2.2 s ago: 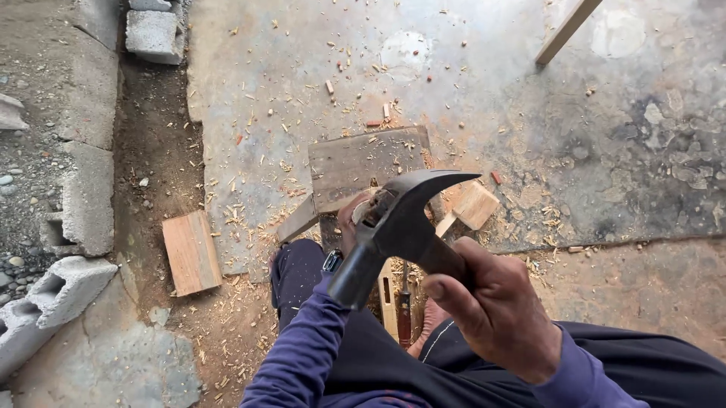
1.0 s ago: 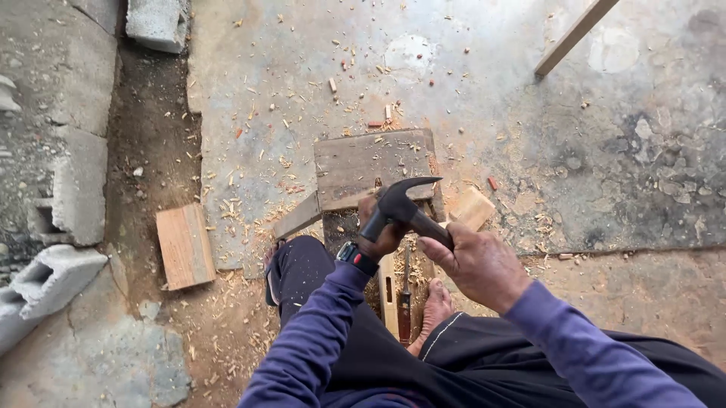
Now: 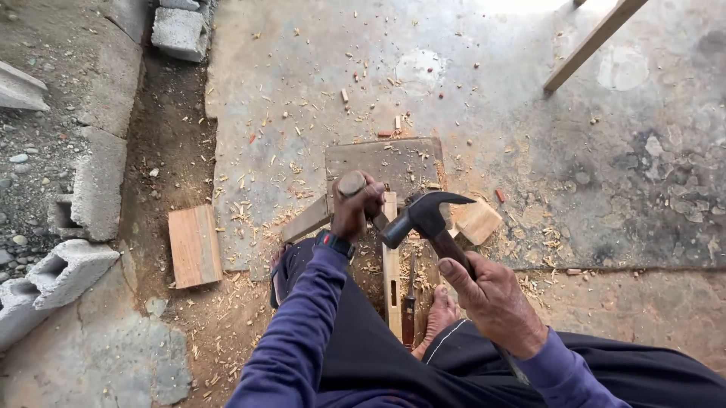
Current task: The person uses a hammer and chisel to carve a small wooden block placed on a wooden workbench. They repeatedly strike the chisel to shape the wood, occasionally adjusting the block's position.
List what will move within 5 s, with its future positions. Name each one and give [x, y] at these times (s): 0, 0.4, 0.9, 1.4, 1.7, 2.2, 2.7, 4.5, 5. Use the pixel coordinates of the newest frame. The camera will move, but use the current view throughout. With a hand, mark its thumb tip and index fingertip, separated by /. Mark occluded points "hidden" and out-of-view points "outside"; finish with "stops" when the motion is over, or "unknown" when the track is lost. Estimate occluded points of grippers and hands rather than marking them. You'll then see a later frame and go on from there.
claw hammer with dark handle: [440, 238] [441, 220] [448, 223] [431, 239] [430, 235] [421, 244] [499, 235] hidden hidden
wide chisel with pale wooden handle: [361, 193] [376, 212] [379, 215] [382, 217] [380, 216] [377, 215] [375, 214] [355, 227] hidden
narrow chisel with reddish-brown handle: [410, 308] [410, 308] [410, 308] [410, 308] [410, 308] [410, 308] [410, 308] [429, 208] [380, 159]
left hand: [383, 188]/[376, 190] [413, 222]/[403, 208] [422, 228]/[414, 204] [414, 239]/[404, 225] [418, 241]/[414, 223] [412, 236]/[410, 219] [401, 259]/[399, 256] [449, 226]/[439, 221] [403, 163]/[398, 163]
right hand: [445, 264]/[448, 278] [443, 252]/[448, 260] [441, 253]/[445, 251] [434, 265]/[444, 275] [436, 262]/[443, 268] [431, 272]/[452, 284] [505, 246]/[487, 273] unknown

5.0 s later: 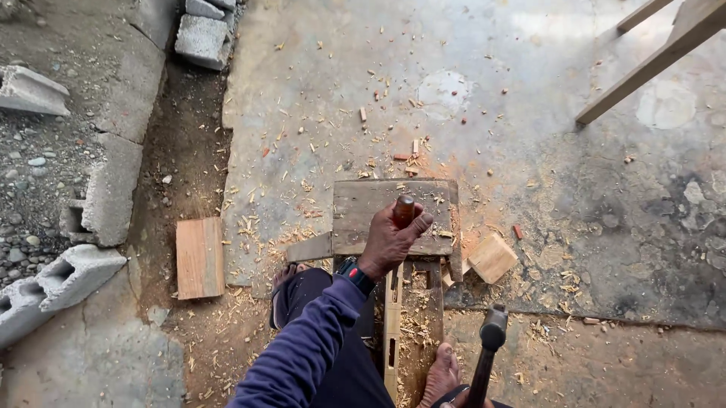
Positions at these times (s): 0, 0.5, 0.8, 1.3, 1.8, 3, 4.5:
claw hammer with dark handle: hidden [495, 348] [516, 280] [507, 180] [489, 131] [533, 308] [466, 154]
narrow chisel with reddish-brown handle: [403, 215] [413, 218] [422, 229] [417, 221] [404, 209] [413, 229] [397, 196]
left hand: [429, 217]/[423, 212] [440, 222]/[429, 220] [449, 232]/[431, 231] [438, 222]/[427, 218] [425, 213]/[414, 216] [441, 233]/[430, 245] [427, 200]/[412, 211]

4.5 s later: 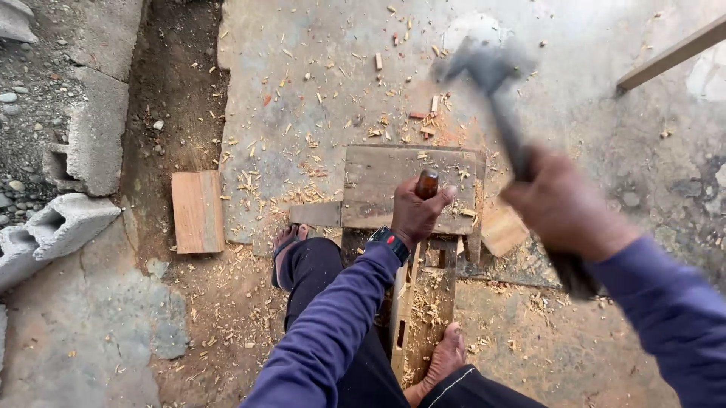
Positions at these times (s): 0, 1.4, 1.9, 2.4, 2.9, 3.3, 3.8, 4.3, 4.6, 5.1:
claw hammer with dark handle: [513, 147] [457, 224] [531, 335] [535, 335] [530, 333] [534, 332] [531, 333] [549, 247] [616, 189] [597, 149]
narrow chisel with reddish-brown handle: [425, 188] [417, 199] [423, 230] [413, 199] [437, 212] [438, 210] [444, 217] [466, 209] [461, 201] [453, 191]
left hand: [453, 190]/[435, 200] [438, 203]/[434, 205] [455, 238]/[434, 246] [438, 201]/[419, 209] [471, 221]/[449, 225] [471, 216]/[449, 221] [480, 222]/[454, 226] [492, 216]/[472, 217] [486, 209]/[468, 208] [474, 198]/[453, 203]
right hand: [498, 201]/[507, 193] [463, 263]/[475, 262] [497, 389]/[508, 382] [498, 382]/[507, 378] [493, 378]/[506, 372] [496, 375]/[506, 373] [495, 372]/[506, 368] [535, 287]/[547, 258] [583, 239]/[593, 225] [568, 197]/[576, 180]

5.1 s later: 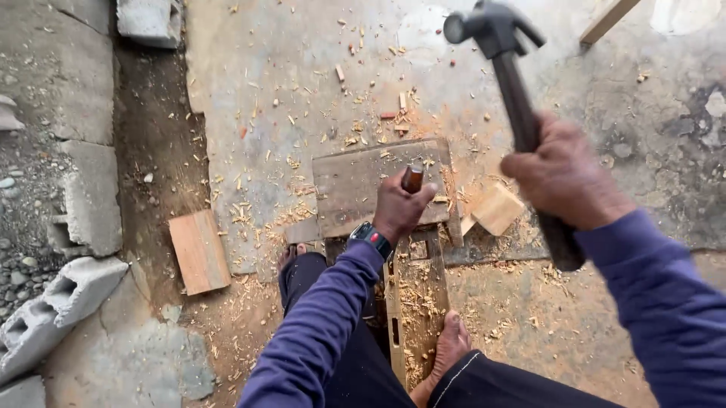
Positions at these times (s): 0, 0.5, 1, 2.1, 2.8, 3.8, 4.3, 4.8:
claw hammer with dark handle: [520, 113] [437, 192] [447, 216] [576, 315] [574, 312] [548, 325] [712, 358] [468, 308]
narrow chisel with reddish-brown handle: [412, 182] [403, 192] [404, 218] [374, 250] [407, 235] [416, 269] [415, 284] [400, 256]
left hand: [433, 185]/[416, 194] [424, 193]/[417, 201] [428, 223]/[423, 230] [401, 282]/[386, 257] [444, 237]/[429, 241] [448, 286]/[422, 278] [444, 302]/[421, 293] [423, 261]/[415, 260]
right hand: [503, 166]/[510, 147] [470, 199]/[474, 197] [473, 254]/[478, 249] [534, 366]/[545, 353] [530, 358]/[543, 348] [505, 369]/[523, 358] [557, 369]/[575, 373] [456, 362]/[462, 343]

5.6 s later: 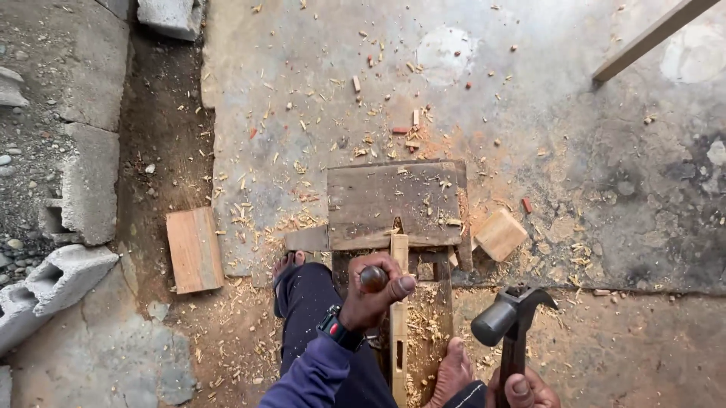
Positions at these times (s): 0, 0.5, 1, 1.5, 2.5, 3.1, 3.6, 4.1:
claw hammer with dark handle: [514, 346] [506, 332] [459, 333] [518, 335] [509, 327] [510, 326] [497, 327] [468, 351]
narrow chisel with reddish-brown handle: [372, 280] [395, 299] [412, 290] [394, 301] [352, 320] [399, 238] [404, 260] [421, 297]
left hand: [411, 281]/[395, 288] [433, 300]/[414, 303] [430, 300]/[426, 291] [437, 317]/[415, 316] [378, 325]/[391, 284] [434, 241]/[419, 248] [438, 263]/[423, 264] [455, 296]/[446, 288]
right hand: [518, 377]/[498, 381] [512, 366]/[498, 377] [468, 371]/[467, 361] [510, 364]/[492, 367] [501, 356]/[481, 363] [502, 350]/[486, 359] [492, 356]/[478, 365] [484, 400]/[476, 359]

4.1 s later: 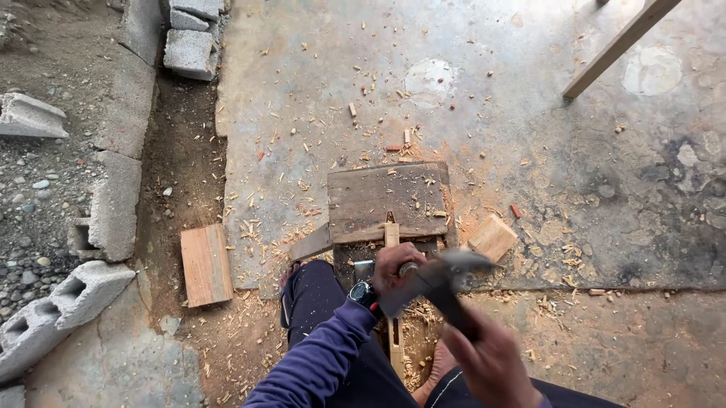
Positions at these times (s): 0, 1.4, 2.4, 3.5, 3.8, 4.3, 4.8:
claw hammer with dark handle: [448, 304] [480, 173] [425, 188] [511, 268] [471, 251] [425, 159] [421, 177]
narrow chisel with reddish-brown handle: [408, 271] [423, 201] [399, 202] [387, 208] [386, 210] [381, 214] [384, 203]
left hand: [438, 267]/[429, 261] [443, 200]/[431, 203] [418, 207]/[410, 214] [416, 205]/[402, 218] [412, 206]/[404, 216] [405, 209]/[395, 218] [404, 202]/[397, 209]
right hand: [462, 339]/[457, 314] [470, 186]/[469, 192] [428, 195]/[452, 207] [486, 293]/[495, 289] [456, 279]/[472, 274] [427, 196]/[433, 190] [429, 194]/[434, 193]

